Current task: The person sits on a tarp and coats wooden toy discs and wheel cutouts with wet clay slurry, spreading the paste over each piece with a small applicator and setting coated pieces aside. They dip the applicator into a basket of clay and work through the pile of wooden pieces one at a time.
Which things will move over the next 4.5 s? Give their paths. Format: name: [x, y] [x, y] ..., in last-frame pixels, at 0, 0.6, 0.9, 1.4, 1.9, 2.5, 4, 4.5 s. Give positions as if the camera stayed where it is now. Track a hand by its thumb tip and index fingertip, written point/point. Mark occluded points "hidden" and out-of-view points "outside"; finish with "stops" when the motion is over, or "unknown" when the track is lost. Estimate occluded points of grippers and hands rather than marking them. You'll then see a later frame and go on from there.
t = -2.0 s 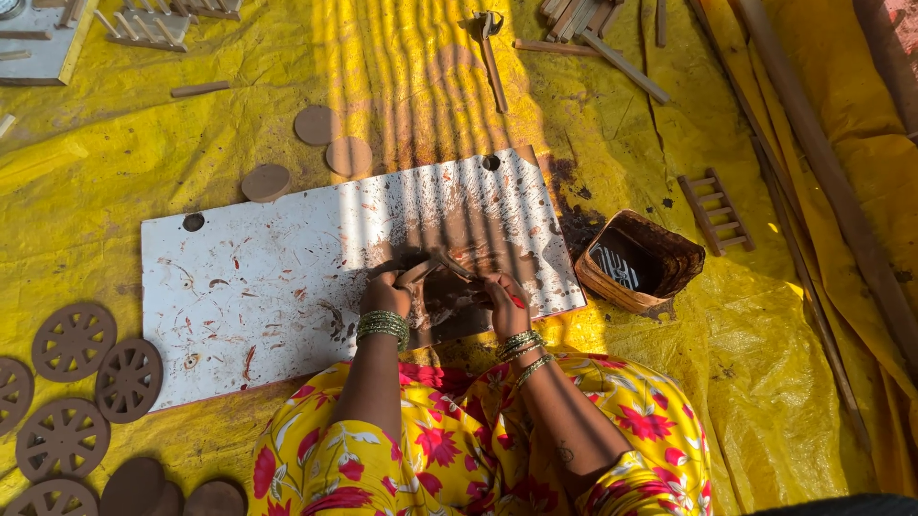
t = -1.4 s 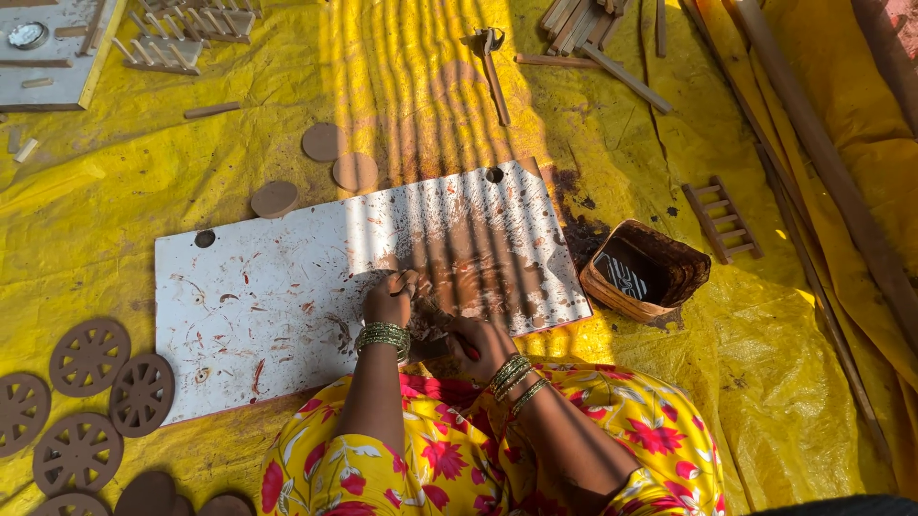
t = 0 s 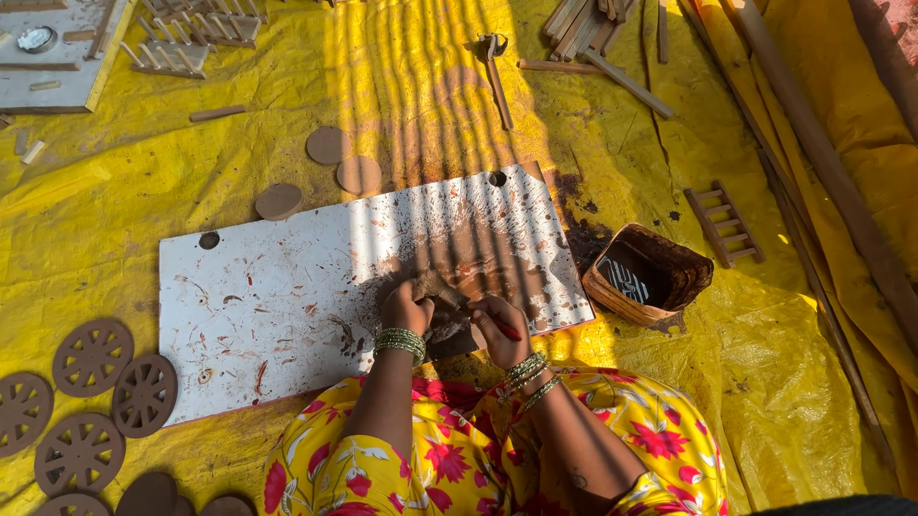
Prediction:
red-handled paintbrush: [470, 307] [486, 297] [462, 298] [439, 340] [438, 339] [451, 309] [515, 272] [476, 294]
solid wooden disc: [427, 290] [424, 296] [419, 289] [418, 300] [419, 298] [421, 293] [203, 378] [238, 464]
left hand: [426, 300]/[415, 285] [420, 298]/[404, 282] [406, 272]/[392, 274] [399, 287]/[405, 282] [397, 283]/[402, 284] [404, 284]/[413, 277] [152, 377]/[198, 324] [190, 446]/[243, 364]
right hand: [481, 310]/[479, 313] [490, 297]/[483, 301] [469, 307]/[464, 301] [438, 353]/[442, 346] [449, 339]/[445, 330] [462, 323]/[455, 314] [537, 263]/[525, 256] [516, 300]/[495, 294]

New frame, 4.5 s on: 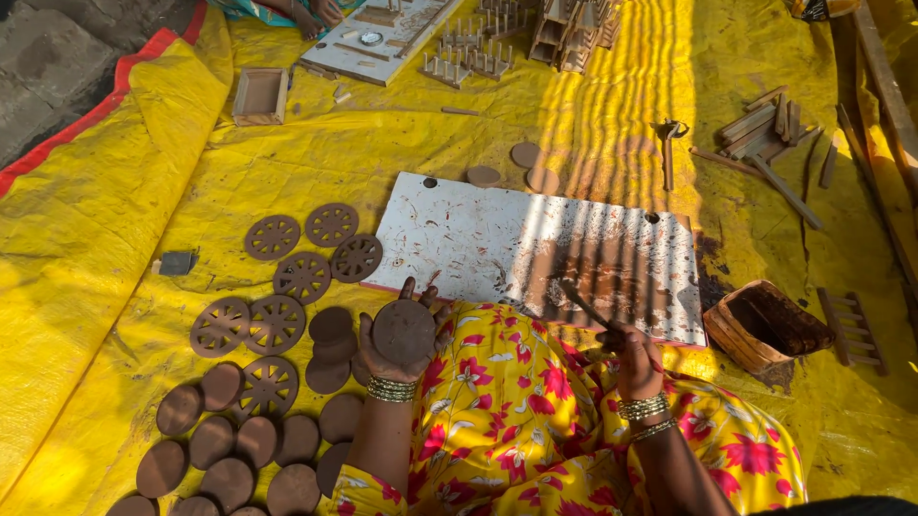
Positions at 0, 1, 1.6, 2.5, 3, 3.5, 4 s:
red-handled paintbrush: [594, 314] [721, 352] [853, 417] [802, 410] [767, 360] [749, 358] [741, 368]
solid wooden disc: [403, 331] [343, 350] [342, 307] [367, 313] stops
left hand: [359, 316]/[412, 280] [320, 339]/[344, 320] [374, 321]/[333, 290] [408, 319]/[387, 288] [494, 266]/[481, 246] [515, 269]/[499, 253] [500, 275]/[487, 259]
right hand: [628, 331]/[609, 321] [772, 374]/[751, 361] [899, 450]/[879, 425] [864, 444]/[809, 412] [768, 353]/[763, 358] [760, 349]/[761, 353] [742, 358]/[744, 365]

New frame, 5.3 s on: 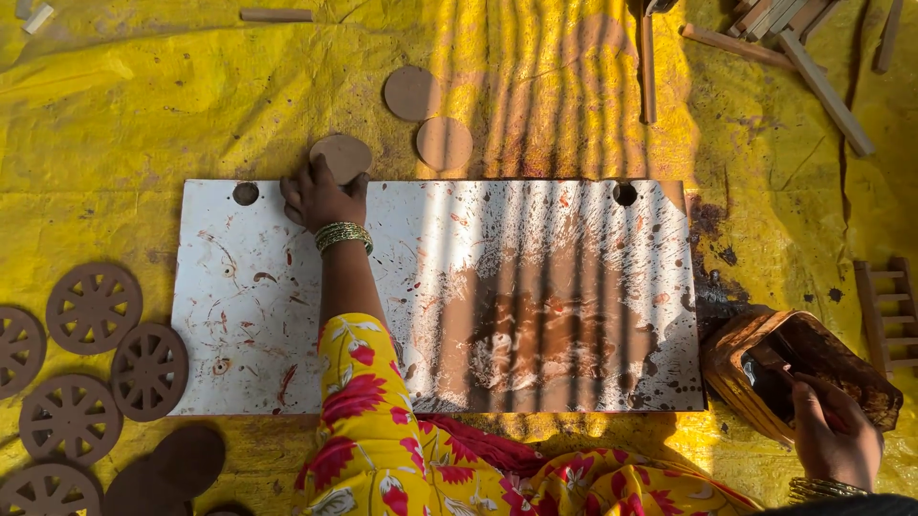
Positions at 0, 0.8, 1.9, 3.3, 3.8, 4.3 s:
red-handled paintbrush: [792, 376] [755, 322] [791, 356] [790, 367] [812, 314] [667, 279]
solid wooden disc: [340, 158] [472, 256] [514, 311] [514, 334] [521, 318] [521, 310]
left hand: [366, 179]/[316, 151] [455, 215]/[423, 199] [479, 243]/[475, 240] [505, 270]/[480, 260] [497, 258]/[489, 252] [495, 250]/[502, 251]
right hand: [800, 390]/[803, 386] [770, 328]/[767, 326] [802, 347]/[775, 346] [815, 362]/[780, 360] [817, 370]/[797, 362] [719, 315]/[691, 311]

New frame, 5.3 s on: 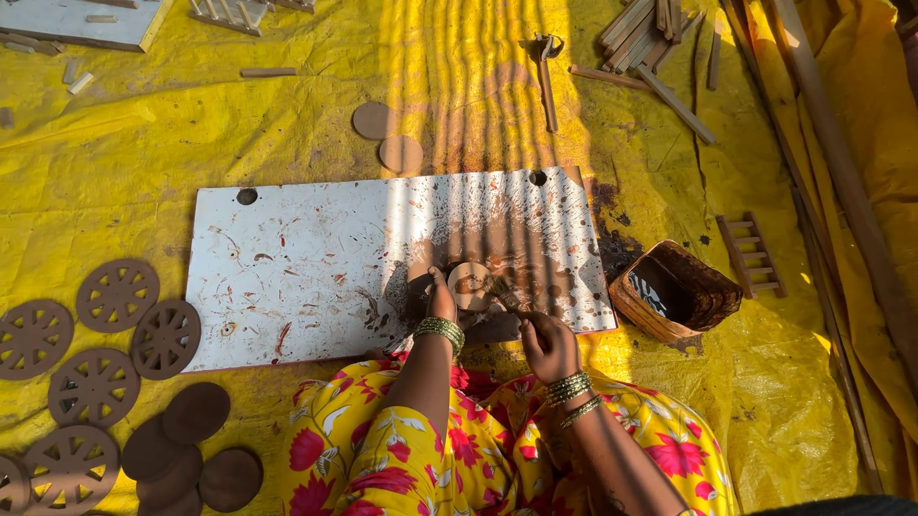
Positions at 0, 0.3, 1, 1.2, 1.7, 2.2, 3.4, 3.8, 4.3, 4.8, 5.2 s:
red-handled paintbrush: [511, 310] [504, 327] [489, 303] [503, 311] [494, 290] [492, 294] [512, 303] [503, 307] [504, 299] [503, 306] [498, 294]
solid wooden disc: [469, 285] [469, 287] [463, 287] [463, 285] [463, 284] [462, 281] [454, 280] [458, 268] [459, 268] [464, 269] [461, 256]
left hand: [430, 262]/[449, 275] [428, 263]/[445, 275] [423, 265]/[436, 274] [426, 261]/[440, 267] [426, 262]/[446, 269] [422, 263]/[450, 271] [413, 268]/[421, 275] [418, 271]/[424, 276] [468, 318]/[458, 282] [482, 319]/[458, 282] [478, 309]/[453, 281]
right hand: [523, 323]/[518, 317] [515, 330]/[507, 327] [495, 319]/[495, 316] [515, 319]/[508, 315] [501, 307]/[497, 306] [497, 309]/[494, 299] [516, 317]/[512, 320] [514, 321]/[507, 315] [513, 318]/[510, 305] [511, 322]/[508, 308] [504, 317]/[503, 299]

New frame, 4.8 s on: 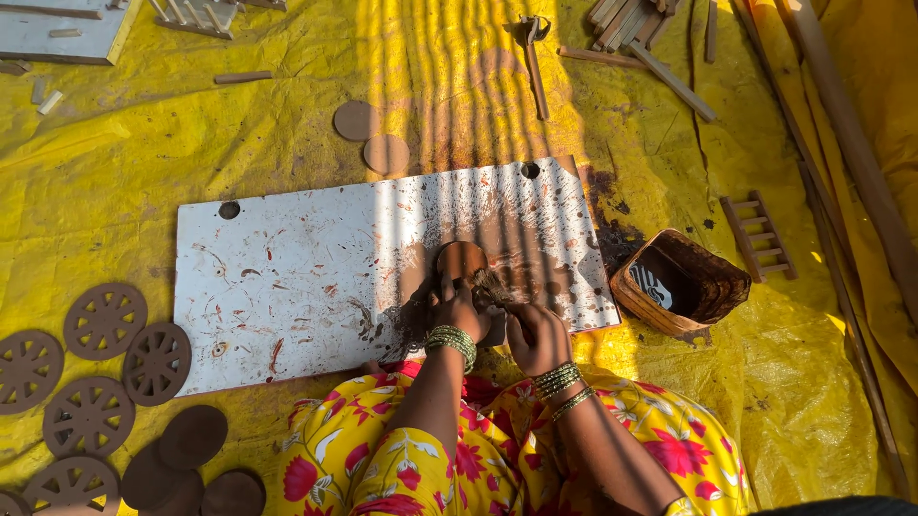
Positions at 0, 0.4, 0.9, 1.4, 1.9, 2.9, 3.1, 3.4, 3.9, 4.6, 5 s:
red-handled paintbrush: [503, 301] [498, 289] [492, 299] [508, 277] [491, 280] [523, 275] [505, 278] [510, 263] [500, 266] [490, 289] [495, 292]
solid wooden disc: [462, 264] [458, 251] [467, 263] [468, 264] [465, 262] [461, 267] [455, 267] [452, 260] [450, 262] [445, 285] [446, 286]
left hand: [484, 314]/[457, 278] [479, 304]/[452, 276] [503, 345]/[494, 311] [515, 345]/[491, 308] [512, 346]/[489, 324] [473, 304]/[443, 270] [473, 291]/[441, 256] [453, 266]/[439, 243] [455, 251]/[437, 236] [422, 259]/[424, 259] [406, 261]/[424, 256]
right hand: [512, 317]/[508, 303] [504, 313]/[502, 294] [503, 316]/[497, 302] [512, 296]/[515, 279] [501, 294]/[500, 276] [534, 284]/[531, 280] [521, 284]/[520, 283] [524, 265]/[521, 265] [515, 270]/[510, 267] [507, 290]/[503, 300] [514, 287]/[510, 296]

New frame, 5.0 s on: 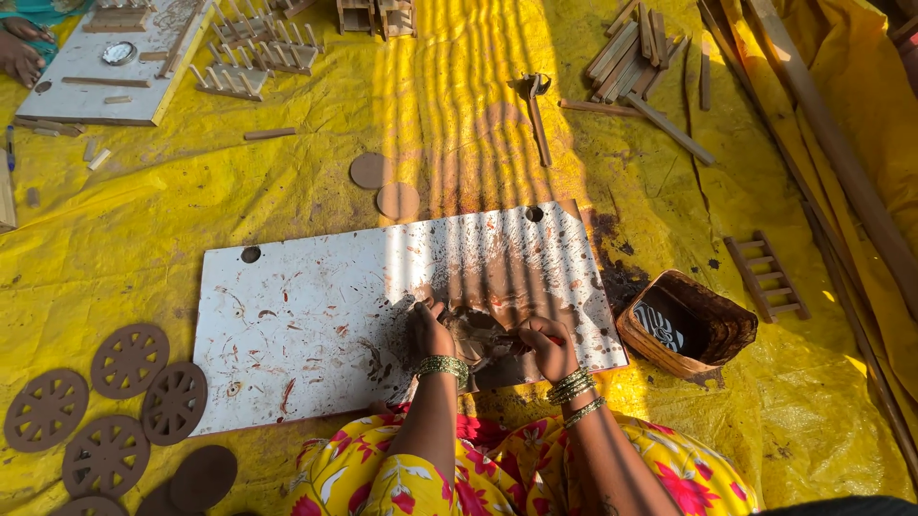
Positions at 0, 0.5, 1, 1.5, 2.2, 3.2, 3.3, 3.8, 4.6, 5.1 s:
solid wooden disc: [456, 327] [448, 325] [457, 329] [452, 324] [448, 327] [445, 326] [449, 330] [450, 331] [442, 328] [437, 328]
left hand: [417, 302]/[435, 297] [403, 306]/[417, 289] [409, 304]/[421, 289] [409, 305]/[425, 290] [407, 306]/[424, 292] [417, 302]/[428, 295] [435, 300]/[435, 296] [439, 302]/[438, 293] [422, 306]/[423, 298] [421, 310]/[422, 301]

